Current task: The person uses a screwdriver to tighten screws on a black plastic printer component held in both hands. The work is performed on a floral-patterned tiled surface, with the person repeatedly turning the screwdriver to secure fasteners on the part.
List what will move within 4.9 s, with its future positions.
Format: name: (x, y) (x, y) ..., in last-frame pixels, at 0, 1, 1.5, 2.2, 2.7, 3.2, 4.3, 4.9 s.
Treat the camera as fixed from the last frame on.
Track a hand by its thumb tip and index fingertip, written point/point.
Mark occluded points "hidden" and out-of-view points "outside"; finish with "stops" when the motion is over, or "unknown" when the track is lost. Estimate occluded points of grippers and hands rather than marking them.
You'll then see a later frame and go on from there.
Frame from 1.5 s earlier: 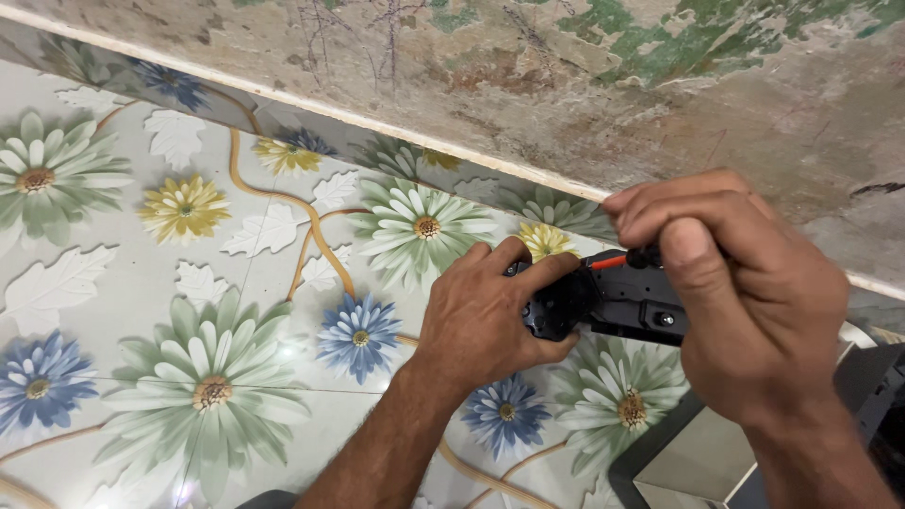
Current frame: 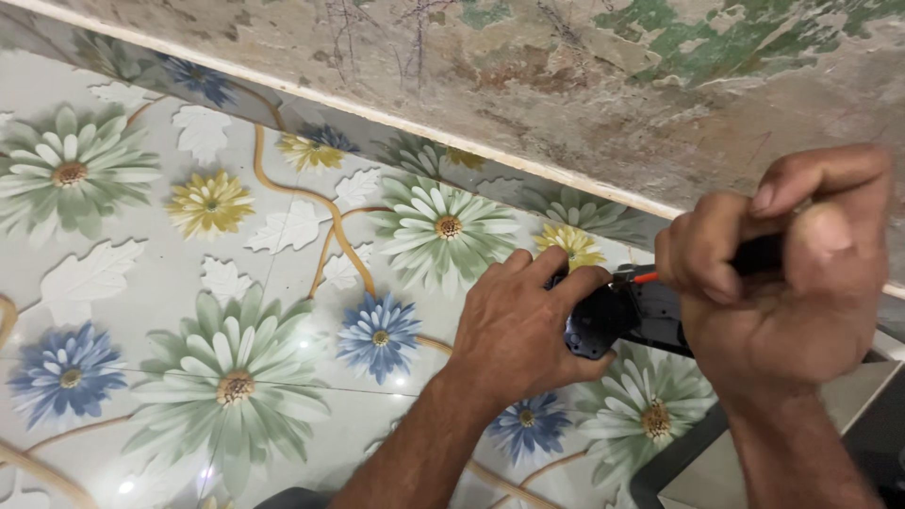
black plastic printer toner cartridge: (648, 311) (650, 318) (662, 314) (659, 310) stops
screwdriver with black handle and orange shaft: (676, 271) (668, 294) (703, 282) (686, 274) (715, 278) (721, 266) (701, 279) (706, 274)
right hand: (818, 220)/(780, 221) (696, 312)/(692, 282) (746, 255)/(739, 234) (700, 258)/(702, 227) (755, 247)/(742, 202) (766, 234)/(780, 207) (735, 254)/(723, 219) (727, 258)/(739, 197)

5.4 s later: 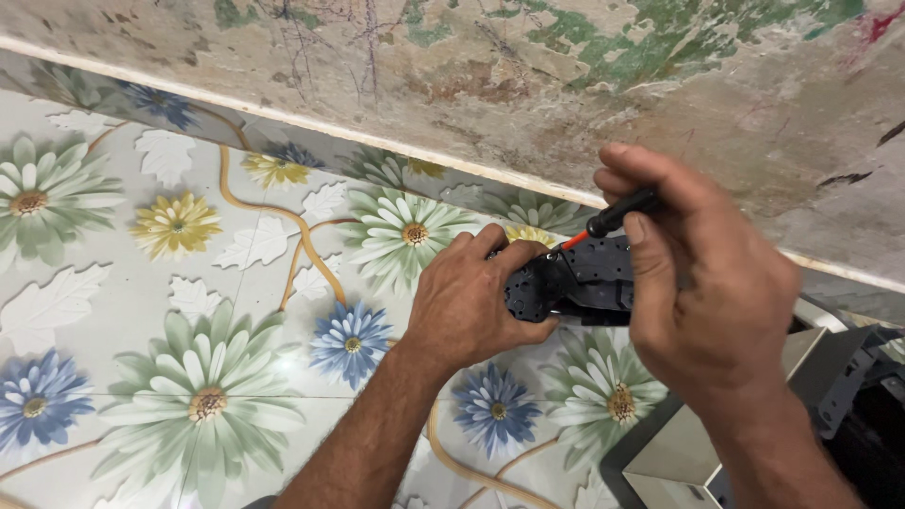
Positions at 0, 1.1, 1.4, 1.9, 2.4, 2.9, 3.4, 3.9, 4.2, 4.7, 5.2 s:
screwdriver with black handle and orange shaft: (598, 226) (597, 226) (599, 227) (608, 226) (617, 229) (621, 228) (639, 228) (629, 275) (698, 282) hidden hidden
left hand: (547, 332)/(538, 254) (546, 331)/(537, 254) (546, 331)/(536, 253) (545, 331)/(533, 253) (547, 331)/(538, 251) (546, 332)/(538, 253) (548, 333)/(537, 251) (544, 335)/(531, 256) (546, 336)/(522, 241) (552, 358)/(511, 257) (577, 353)/(522, 264)
right hand: (628, 209)/(629, 152) (626, 215)/(636, 163) (610, 215)/(630, 164) (624, 218)/(644, 160) (649, 223)/(688, 155) (655, 224)/(675, 164) (675, 225)/(722, 179) (657, 264)/(726, 222) (727, 265)/(804, 218) (707, 269)/(695, 224) (639, 301)/(662, 237)

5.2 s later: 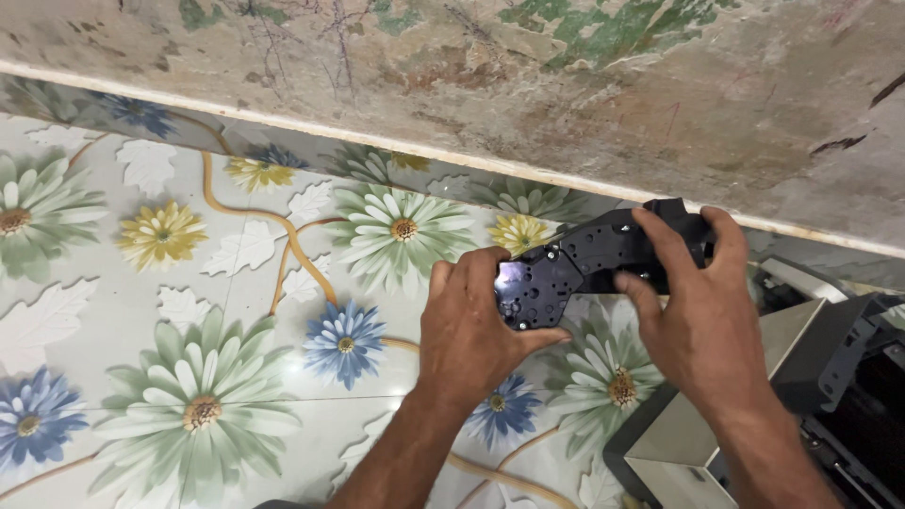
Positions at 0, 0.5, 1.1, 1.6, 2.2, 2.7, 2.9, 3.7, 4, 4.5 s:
black plastic printer toner cartridge: (591, 259) (575, 251) (574, 251) (578, 256) (563, 273) (534, 292) (531, 288) (521, 290) stops
left hand: (562, 340)/(502, 254) (567, 340)/(492, 284) (505, 338)/(481, 287) (496, 355)/(490, 264) (538, 266)/(632, 213) (525, 269)/(567, 264) (523, 267)/(554, 263) (497, 314)/(532, 250) (497, 304)/(546, 255) (496, 321)/(518, 267)
right hand: (622, 285)/(642, 219) (597, 270)/(647, 214) (490, 341)/(597, 237) (493, 350)/(602, 244) (521, 396)/(580, 255) (539, 435)/(560, 281) (510, 445)/(570, 279) (578, 388)/(604, 268) (579, 390)/(598, 281) (654, 374)/(685, 281)

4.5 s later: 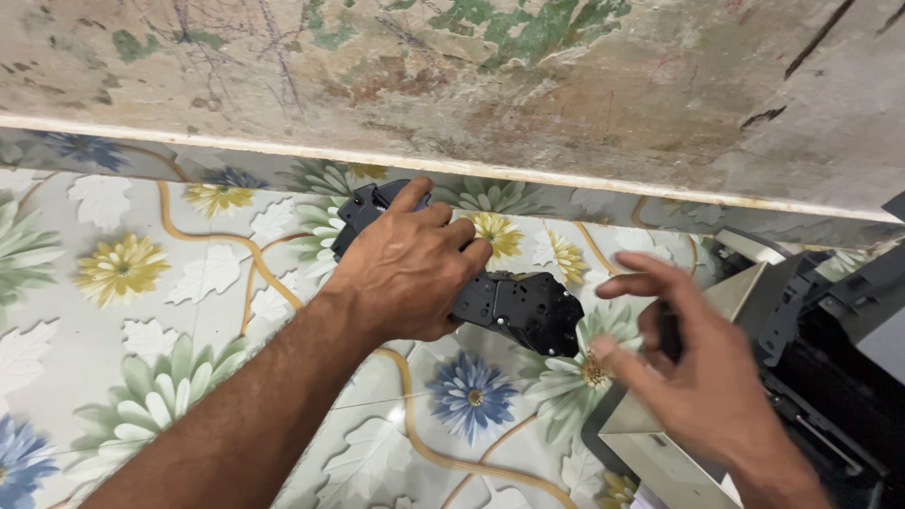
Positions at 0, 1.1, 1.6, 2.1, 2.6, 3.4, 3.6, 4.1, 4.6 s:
screwdriver with black handle and orange shaft: hidden (654, 289) (632, 297) (641, 290) (632, 292) (636, 297) (642, 298) (644, 298) (628, 300)
right hand: (601, 351)/(622, 258) (686, 265)/(726, 265) (650, 295)/(680, 279) (669, 266)/(687, 258) (662, 273)/(675, 264) (673, 286)/(680, 279) (678, 280)/(682, 271) (680, 288)/(695, 262) (657, 293)/(674, 259)

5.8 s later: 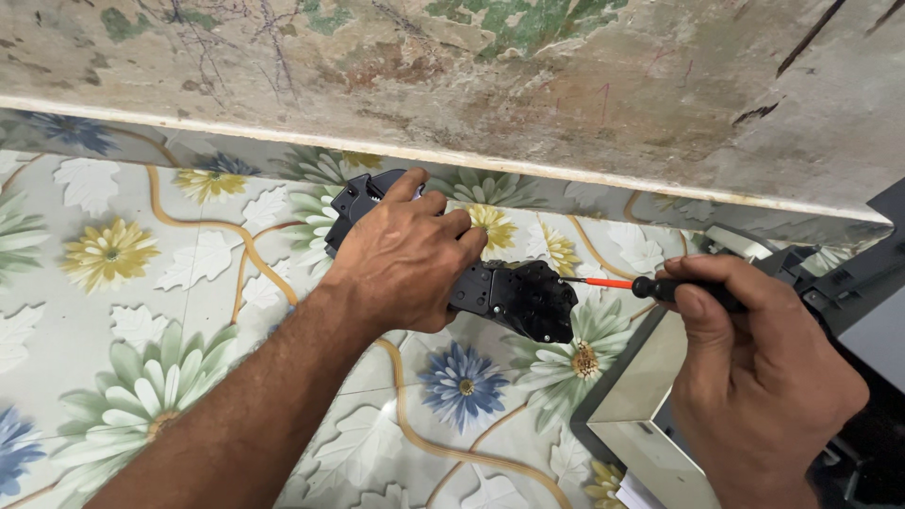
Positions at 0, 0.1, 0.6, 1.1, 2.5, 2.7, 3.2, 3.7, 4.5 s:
right hand: (688, 271)/(699, 254) (688, 274)/(699, 257) (685, 279)/(695, 264) (686, 279)/(698, 267) (712, 256)/(707, 266) (715, 256)/(706, 273) (712, 267)/(704, 278) (715, 271)/(735, 270) (679, 261)/(692, 235)

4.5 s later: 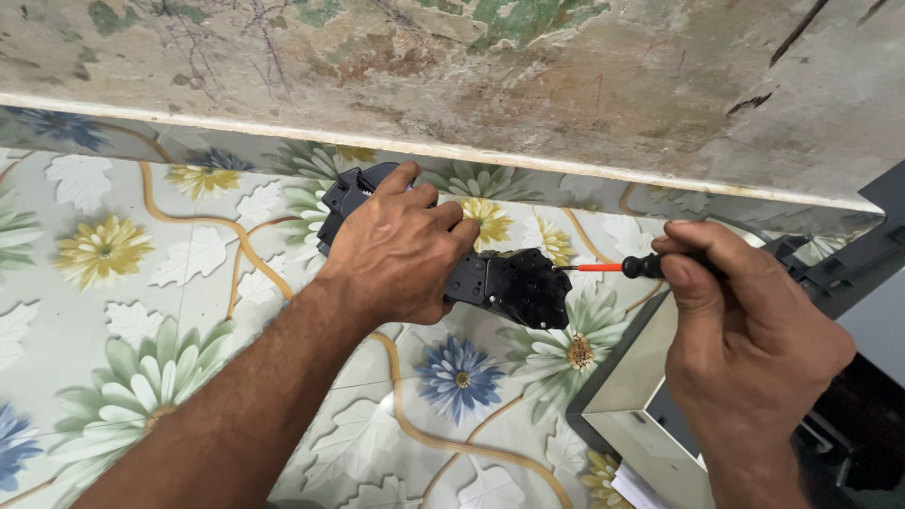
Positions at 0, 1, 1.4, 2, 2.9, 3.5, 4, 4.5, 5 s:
black plastic printer toner cartridge: (450, 259) (450, 255) (450, 255) (452, 254) (453, 253) (453, 250) (454, 245) stops
screwdriver with black handle and orange shaft: (633, 267) (624, 263) (631, 264) (628, 259) (633, 259) (618, 258) (627, 249) (640, 245) (639, 245)
right hand: (672, 247)/(685, 220) (652, 248)/(672, 215) (672, 253)/(681, 210) (674, 255)/(692, 220) (691, 245)/(707, 215) (644, 248)/(663, 214) (644, 237)/(675, 204) (689, 235)/(701, 198) (666, 234)/(694, 207)

